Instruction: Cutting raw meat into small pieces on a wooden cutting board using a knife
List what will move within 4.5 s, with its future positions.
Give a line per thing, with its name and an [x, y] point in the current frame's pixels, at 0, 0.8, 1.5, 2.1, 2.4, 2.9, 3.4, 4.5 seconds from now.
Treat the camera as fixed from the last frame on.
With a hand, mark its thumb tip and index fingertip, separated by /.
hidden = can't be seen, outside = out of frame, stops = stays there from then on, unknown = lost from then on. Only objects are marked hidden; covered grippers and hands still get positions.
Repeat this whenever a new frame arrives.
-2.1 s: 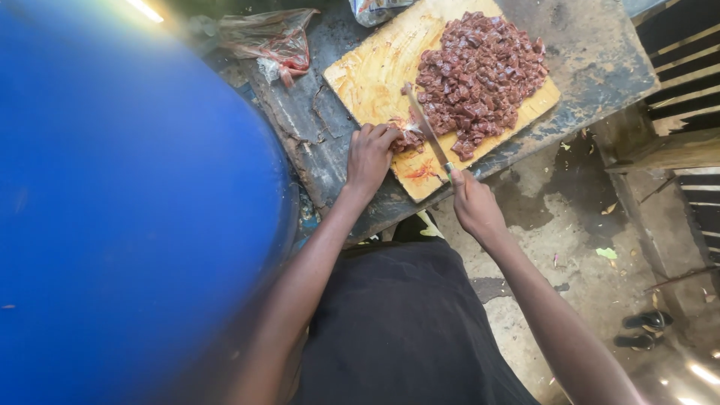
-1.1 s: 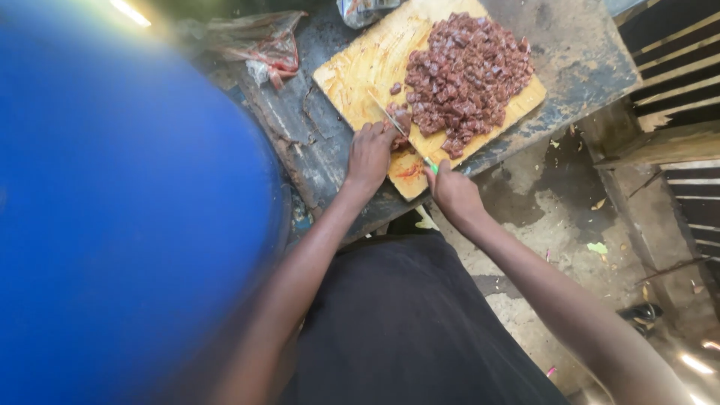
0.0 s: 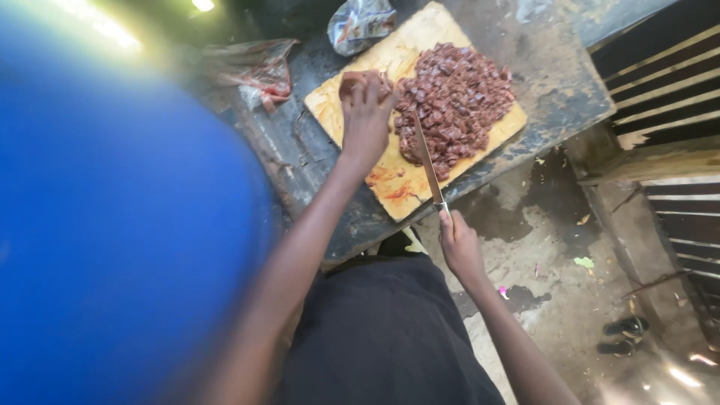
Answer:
green-handled knife: [431, 171] [425, 169] [399, 163] [419, 187] [411, 165] [393, 159] [393, 164] [414, 155]
small strip of raw meat: hidden [405, 159] [396, 160] [381, 161] [387, 160] [386, 165] [386, 160] [380, 165]
left hand: [374, 121]/[398, 87] [403, 167]/[398, 158] [390, 166]/[388, 163] [378, 165]/[382, 164] [385, 165]/[383, 155] [385, 166]/[383, 162] [383, 163]/[381, 161] [379, 162]/[377, 159]
right hand: [443, 213]/[445, 233] [437, 205]/[436, 222] [407, 197]/[413, 211] [432, 217]/[447, 226] [420, 200]/[427, 213] [406, 191]/[414, 206] [405, 200]/[419, 208] [422, 194]/[427, 207]

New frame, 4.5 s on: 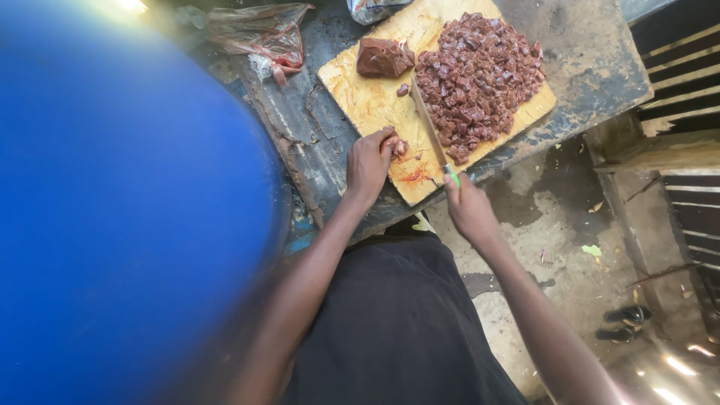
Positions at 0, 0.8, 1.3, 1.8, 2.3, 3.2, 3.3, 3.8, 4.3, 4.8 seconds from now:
green-handled knife: [434, 137] [412, 161] [411, 144] [422, 158] [423, 161] [415, 144] [414, 141] [427, 123] [462, 134] [417, 140]
small strip of raw meat: [397, 146] [399, 142] [403, 133] [412, 142] [411, 143] [401, 135] [400, 135] hidden hidden hidden
left hand: [397, 143]/[394, 139] [393, 143]/[388, 137] [397, 137]/[394, 138] [409, 146]/[406, 141] [407, 148]/[404, 147] [391, 150]/[389, 152] [389, 150]/[386, 151] [398, 158]/[401, 158] [428, 136]/[423, 123] [407, 137]/[400, 118]
right hand: [440, 179]/[444, 193] [420, 199]/[428, 211] [421, 188]/[437, 193] [431, 195]/[442, 204] [432, 201]/[447, 204] [428, 179]/[447, 183] [426, 176]/[445, 181] [439, 165]/[456, 167] [463, 174]/[470, 188] [430, 173]/[436, 192]

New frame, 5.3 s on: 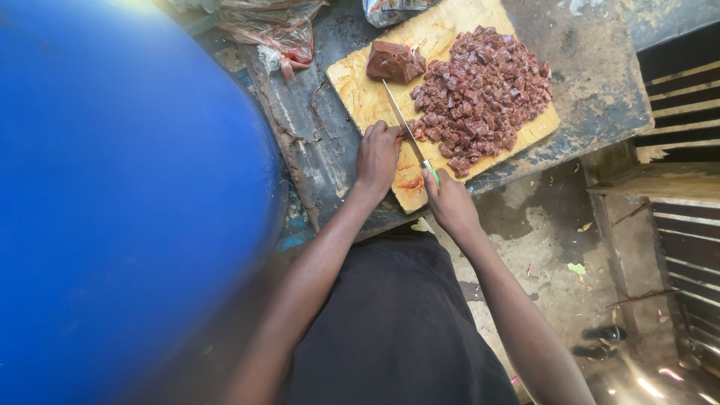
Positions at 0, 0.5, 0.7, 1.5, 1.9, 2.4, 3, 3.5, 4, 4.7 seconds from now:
green-handled knife: [411, 137] [412, 143] [414, 142] [436, 149] [413, 164] [412, 159] [416, 180] [441, 166] [443, 152] [409, 125]
large chunk of raw meat: [395, 62] [395, 62] [395, 62] [395, 62] [395, 62] [395, 62] [395, 62] [395, 62] [396, 88] [387, 120]
left hand: [399, 142]/[400, 138] [404, 150]/[405, 149] [392, 149]/[393, 144] [404, 163]/[406, 136] [400, 148]/[398, 145] [398, 145]/[396, 143] [388, 136]/[386, 133] [410, 119]/[423, 118] [393, 102]/[397, 86] [395, 135]/[394, 127]
right hand: [423, 172]/[430, 189] [421, 180]/[435, 189] [426, 180]/[439, 190] [442, 189]/[441, 209] [420, 200]/[419, 217] [419, 194]/[421, 213] [429, 218]/[439, 231] [441, 208]/[437, 223] [446, 187]/[444, 203] [424, 164]/[420, 175]

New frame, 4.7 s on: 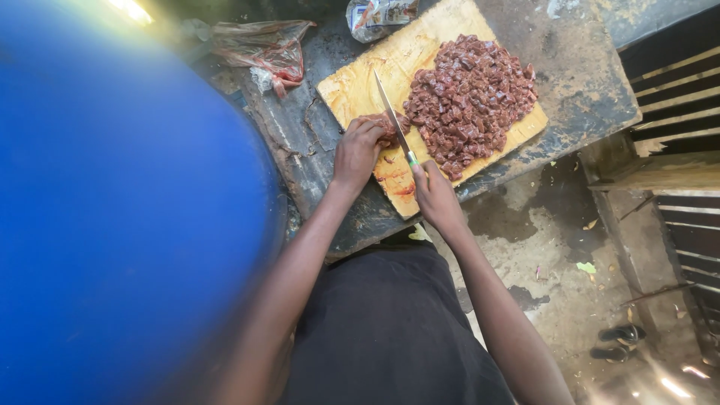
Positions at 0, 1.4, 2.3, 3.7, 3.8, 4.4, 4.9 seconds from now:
green-handled knife: [399, 130] [403, 145] [402, 136] [459, 168] [483, 159] [439, 172] [436, 172]
large chunk of raw meat: [379, 128] [387, 134] [397, 140] [416, 165] [407, 167] [400, 164] [411, 159]
left hand: [388, 142]/[386, 134] [384, 136]/[391, 139] [389, 148]/[396, 151] [405, 176]/[419, 170] [400, 176]/[411, 175] [397, 174]/[409, 167] [417, 170]/[418, 156]
right hand: [416, 167]/[414, 179] [409, 190]/[423, 202] [413, 173]/[428, 183] [478, 203]/[474, 223] [495, 195]/[487, 216] [454, 212]/[459, 219] [453, 210]/[461, 218]

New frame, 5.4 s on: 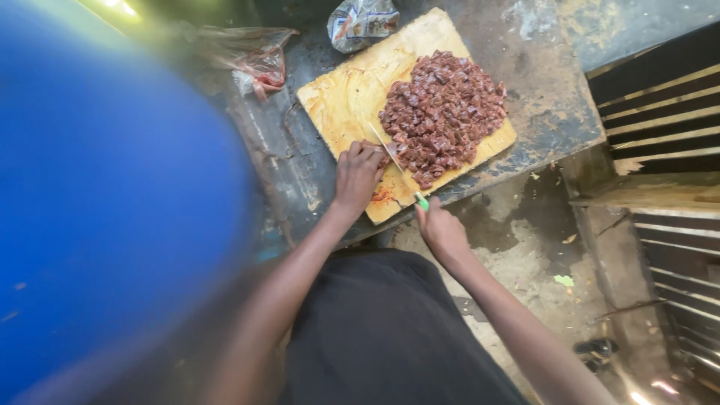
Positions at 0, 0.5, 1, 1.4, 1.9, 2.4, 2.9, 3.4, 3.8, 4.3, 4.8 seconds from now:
green-handled knife: [399, 169] [283, 316] [357, 173] [373, 160] [372, 164] [372, 165] [367, 167] [376, 164] [404, 146] [384, 173] [374, 177]
large chunk of raw meat: [375, 158] [359, 167] [345, 176] [353, 164] [354, 173] [354, 178] [353, 185] [358, 186] [358, 165] [351, 168] [335, 183]
small lump of raw meat: hidden hidden [377, 161] [377, 161] [377, 161] [377, 161] [377, 161] [377, 161] [396, 151] [381, 159] [381, 159]
left hand: [383, 171]/[384, 162] [312, 196]/[310, 199] [353, 175]/[346, 174] [366, 164]/[359, 167] [370, 175]/[364, 173] [375, 183]/[371, 181] [374, 190]/[367, 190] [379, 192]/[371, 197] [373, 168]/[367, 164] [357, 170]/[354, 169] [344, 176]/[346, 183]
right hand: [413, 209]/[427, 215] [305, 333]/[317, 325] [377, 205]/[393, 198] [391, 191]/[408, 193] [392, 195]/[407, 196] [391, 194]/[406, 196] [391, 197]/[404, 198] [393, 193]/[407, 196] [406, 187]/[414, 184] [401, 209]/[415, 218] [390, 214]/[408, 218]

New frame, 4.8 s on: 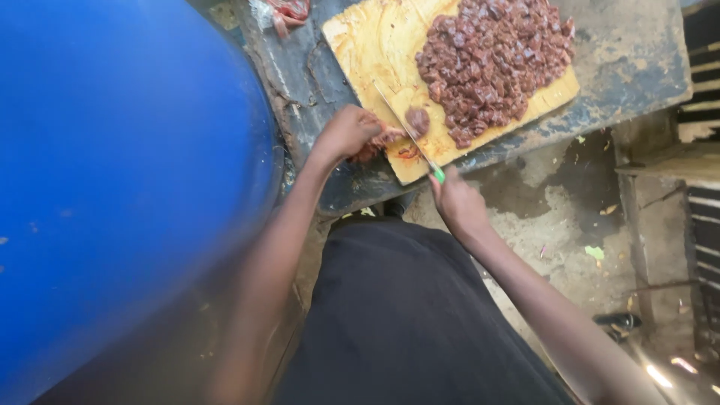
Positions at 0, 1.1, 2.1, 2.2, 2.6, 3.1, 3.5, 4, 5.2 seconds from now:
green-handled knife: [412, 137] [460, 146] [424, 131] [421, 129] [419, 134] [430, 140] [439, 152] stops
large chunk of raw meat: [368, 142] [407, 42] stops
small lump of raw meat: [417, 121] [424, 139] [410, 135] [410, 132] [406, 131] [416, 136] [417, 130] [408, 129] [419, 122]
left hand: [380, 136]/[381, 143] [426, 147]/[426, 136] [416, 140]/[412, 132] [415, 138]/[411, 131] [413, 137]/[410, 135] [422, 147]/[415, 123] [423, 136]/[419, 127] [411, 133]/[412, 124] [416, 131]/[417, 129]
right hand: [427, 180]/[445, 185] [466, 194]/[466, 209] [444, 175]/[443, 193] [436, 165]/[439, 183] [435, 172]/[443, 185] [446, 179]/[451, 191] [452, 192]/[456, 208] [458, 197]/[468, 207] [458, 193]/[470, 199]

